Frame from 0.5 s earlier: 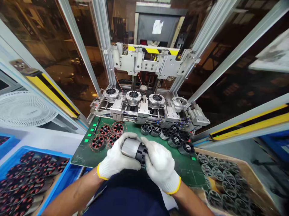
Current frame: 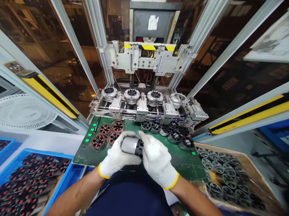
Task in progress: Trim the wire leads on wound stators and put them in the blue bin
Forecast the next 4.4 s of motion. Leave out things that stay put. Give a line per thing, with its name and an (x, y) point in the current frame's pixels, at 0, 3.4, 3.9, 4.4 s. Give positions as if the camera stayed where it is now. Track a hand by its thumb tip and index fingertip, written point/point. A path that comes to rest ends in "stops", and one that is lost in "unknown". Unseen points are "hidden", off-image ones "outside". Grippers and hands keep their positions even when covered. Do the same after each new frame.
unwound steel stator with black insulator: (132, 147) (183, 93) (181, 97) (181, 96)
right hand: (144, 147)/(139, 132) (181, 108)/(180, 96) (183, 106)/(179, 96) (187, 101)/(178, 94)

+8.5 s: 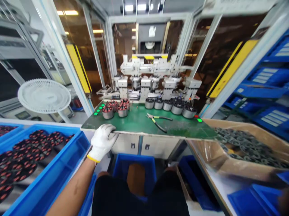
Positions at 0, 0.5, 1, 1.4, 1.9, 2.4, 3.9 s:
copper-wound stator: (123, 110) (124, 109) (135, 120) (136, 121) (136, 121) (135, 120) (138, 117)
wire cutters with green and black handles: (156, 121) (156, 121) (153, 118) (158, 118) (167, 117) (183, 116) (183, 116)
left hand: (115, 134)/(114, 129) (127, 113)/(123, 108) (137, 124)/(135, 120) (140, 125)/(136, 123) (138, 125)/(135, 124) (137, 124)/(136, 122) (140, 118)/(142, 118)

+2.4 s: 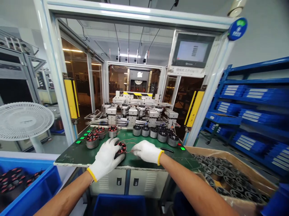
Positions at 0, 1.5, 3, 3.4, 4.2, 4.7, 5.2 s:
left hand: (122, 154)/(121, 151) (126, 147)/(128, 147) (124, 142)/(128, 139) (120, 143)/(126, 142) (120, 146)/(120, 143) (114, 148)/(121, 143) (106, 144)/(105, 147)
right hand: (135, 153)/(132, 154) (129, 142)/(130, 145) (130, 144)/(129, 141) (145, 143)/(143, 138) (139, 147)/(137, 148) (133, 149)/(130, 145) (132, 150)/(130, 146)

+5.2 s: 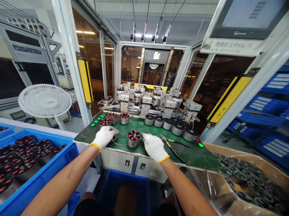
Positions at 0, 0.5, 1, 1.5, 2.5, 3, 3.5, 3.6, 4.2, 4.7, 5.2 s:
copper-wound stator: (134, 139) (134, 139) (140, 138) (138, 138) (137, 141) (136, 139) (136, 139) (136, 139) (136, 139) (139, 137) (139, 136)
left hand: (118, 130)/(118, 133) (125, 124)/(133, 116) (140, 145)/(143, 136) (139, 147)/(142, 131) (140, 143)/(140, 136) (134, 153)/(140, 152) (126, 152)/(135, 150) (126, 149)/(135, 148) (155, 122)/(158, 121) (139, 144)/(143, 141) (141, 146)/(146, 141)
right hand: (145, 139)/(142, 135) (136, 144)/(130, 138) (144, 144)/(139, 145) (147, 136)/(143, 135) (145, 143)/(142, 138) (152, 145)/(151, 145) (150, 139)/(147, 137) (151, 141)/(148, 139) (147, 152)/(145, 150) (149, 153)/(146, 150) (146, 147)/(145, 143)

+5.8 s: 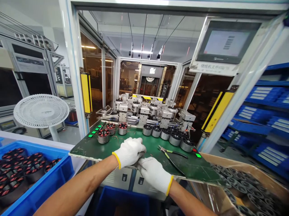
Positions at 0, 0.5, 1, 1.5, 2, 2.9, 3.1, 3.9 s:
copper-wound stator: (137, 160) (138, 149) (137, 150) (136, 151) (137, 152) (137, 152) (135, 154) (135, 154)
left hand: (143, 153)/(142, 153) (141, 158)/(144, 152) (140, 158)/(141, 141) (139, 156)/(139, 142) (138, 159)/(140, 143) (138, 159)/(140, 144) (132, 162)/(141, 146) (141, 155)/(142, 139)
right hand: (142, 167)/(141, 169) (151, 157)/(150, 158) (136, 189)/(128, 170) (148, 155)/(145, 152) (150, 150)/(147, 153) (145, 157)/(143, 155) (138, 158)/(136, 167) unknown

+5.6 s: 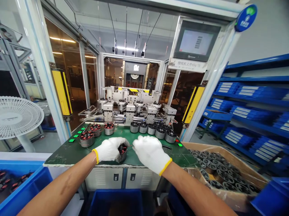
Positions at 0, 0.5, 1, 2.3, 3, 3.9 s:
left hand: (120, 159)/(127, 147) (130, 149)/(128, 141) (127, 149)/(124, 144) (125, 152)/(125, 147) (127, 152)/(129, 146) (126, 155)/(131, 147)
right hand: (137, 147)/(140, 149) (121, 140)/(125, 140) (122, 140)/(119, 138) (133, 148)/(129, 145) (135, 153)/(133, 148) (137, 142)/(137, 140)

